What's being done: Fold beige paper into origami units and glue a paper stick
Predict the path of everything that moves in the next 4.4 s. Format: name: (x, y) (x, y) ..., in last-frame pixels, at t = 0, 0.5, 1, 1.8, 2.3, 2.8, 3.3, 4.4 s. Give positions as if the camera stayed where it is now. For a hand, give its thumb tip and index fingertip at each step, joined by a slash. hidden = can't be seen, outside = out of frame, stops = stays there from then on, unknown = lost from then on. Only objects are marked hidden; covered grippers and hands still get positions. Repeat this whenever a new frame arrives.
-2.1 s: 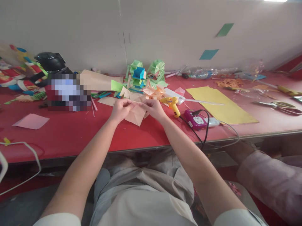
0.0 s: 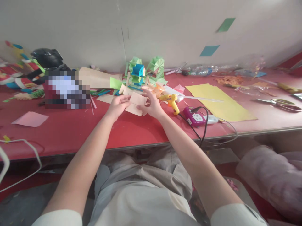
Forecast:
beige origami paper square: (135, 104) (134, 109) (135, 112) (132, 112) (131, 114) (134, 113) stops
left hand: (132, 103)/(132, 97) (135, 103)/(133, 96) (134, 102)/(130, 100) (130, 102)/(131, 100) (136, 103)/(133, 100) (137, 106)/(135, 99) (133, 110)/(136, 99) (136, 105)/(135, 100)
right hand: (137, 107)/(140, 91) (141, 96)/(136, 101) (137, 103)/(138, 104) (140, 106)/(133, 105) (135, 106)/(132, 100) (135, 106)/(138, 104) (136, 105)/(141, 104) (136, 101)/(140, 105)

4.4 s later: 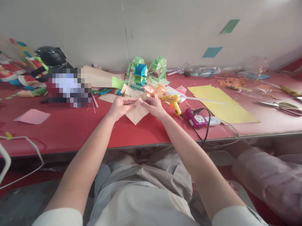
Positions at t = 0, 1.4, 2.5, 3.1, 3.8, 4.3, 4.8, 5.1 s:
beige origami paper square: (137, 112) (137, 109) (139, 105) (136, 102) (136, 104) (136, 105) (136, 106) (137, 108)
left hand: (139, 104)/(137, 99) (138, 103)/(135, 99) (138, 103)/(136, 98) (131, 93)/(136, 95) (138, 102)/(134, 99) (138, 102)/(135, 99) stops

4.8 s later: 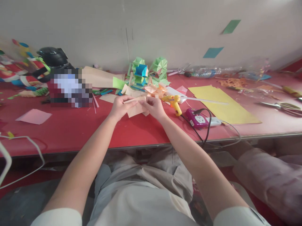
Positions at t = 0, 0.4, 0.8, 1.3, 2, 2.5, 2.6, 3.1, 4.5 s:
beige origami paper square: (137, 107) (138, 109) (138, 110) (136, 110) (132, 112) (133, 108) (133, 107) (136, 101) (137, 105)
left hand: (139, 102)/(137, 100) (141, 104)/(138, 102) (140, 105)/(138, 104) (139, 104)/(136, 103) (135, 101)/(132, 105) (130, 96)/(127, 104) (129, 95)/(127, 102) (137, 105)/(137, 99) (137, 99)/(134, 100)
right hand: (139, 100)/(144, 106) (142, 98)/(144, 105) (143, 97)/(144, 104) (140, 101)/(142, 106) (138, 104)/(140, 109) (142, 109)/(134, 102) (141, 109)/(133, 103) (138, 103)/(137, 105) (138, 102)/(145, 105)

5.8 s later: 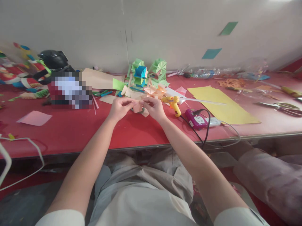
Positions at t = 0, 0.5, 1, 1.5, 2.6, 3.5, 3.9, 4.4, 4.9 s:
beige origami paper square: (137, 106) (137, 107) (137, 107) (137, 107) (138, 103) (136, 99) (135, 106) (137, 111) (137, 112)
left hand: (138, 102)/(137, 102) (137, 101)/(136, 100) (137, 101)/(134, 104) (139, 104)/(136, 106) (141, 109)/(142, 103) (136, 103)/(135, 98) (134, 103)/(132, 100) (138, 111)/(136, 105) (136, 109)/(134, 104)
right hand: (140, 101)/(140, 103) (140, 102)/(140, 104) (140, 102)/(140, 104) (140, 101)/(141, 103) (140, 101)/(139, 101) (143, 98)/(143, 103) (141, 100)/(145, 105) (143, 101)/(147, 100) (138, 105)/(140, 105)

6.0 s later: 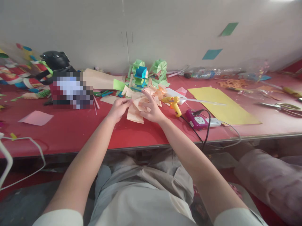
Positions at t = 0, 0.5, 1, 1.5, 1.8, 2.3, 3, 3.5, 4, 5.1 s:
beige origami paper square: (136, 109) (136, 106) (142, 105) (134, 101) (136, 103) (141, 111) (135, 99) (141, 105) (141, 107) (136, 100)
left hand: (135, 99)/(135, 103) (133, 97)/(130, 100) (136, 100)/(136, 102) (131, 101)/(130, 101) (135, 104)/(133, 103) (136, 98)/(137, 107) (133, 99)/(131, 101) (140, 106)/(140, 105) (138, 103)/(138, 103) (134, 96)/(132, 100)
right hand: (138, 112)/(137, 108) (140, 103)/(141, 101) (144, 100)/(146, 97) (137, 107)/(138, 101) (143, 103)/(140, 100) (143, 108)/(139, 103) (144, 98)/(146, 102) (140, 104)/(140, 105) (139, 104)/(137, 104) (143, 98)/(143, 95)

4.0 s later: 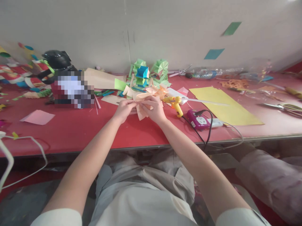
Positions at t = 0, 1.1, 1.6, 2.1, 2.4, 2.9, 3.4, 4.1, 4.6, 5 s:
beige origami paper square: (143, 107) (138, 99) (138, 103) (137, 102) (137, 102) (133, 97) (138, 99) (136, 112) (134, 112) (135, 105)
left hand: (140, 103)/(139, 103) (135, 96)/(134, 100) (136, 99)/(135, 102) (133, 99)/(131, 103) (132, 99)/(130, 104) (130, 95)/(128, 97) (139, 105)/(137, 100) (140, 102)/(139, 105) (137, 100)/(135, 103) (134, 95)/(131, 101)
right hand: (141, 104)/(138, 104) (145, 98)/(145, 95) (140, 103)/(141, 106) (139, 104)/(144, 109) (139, 104)/(144, 109) (142, 100)/(143, 100) (148, 103)/(146, 95) (148, 108)/(140, 104) (144, 105)/(141, 100) (141, 102)/(143, 101)

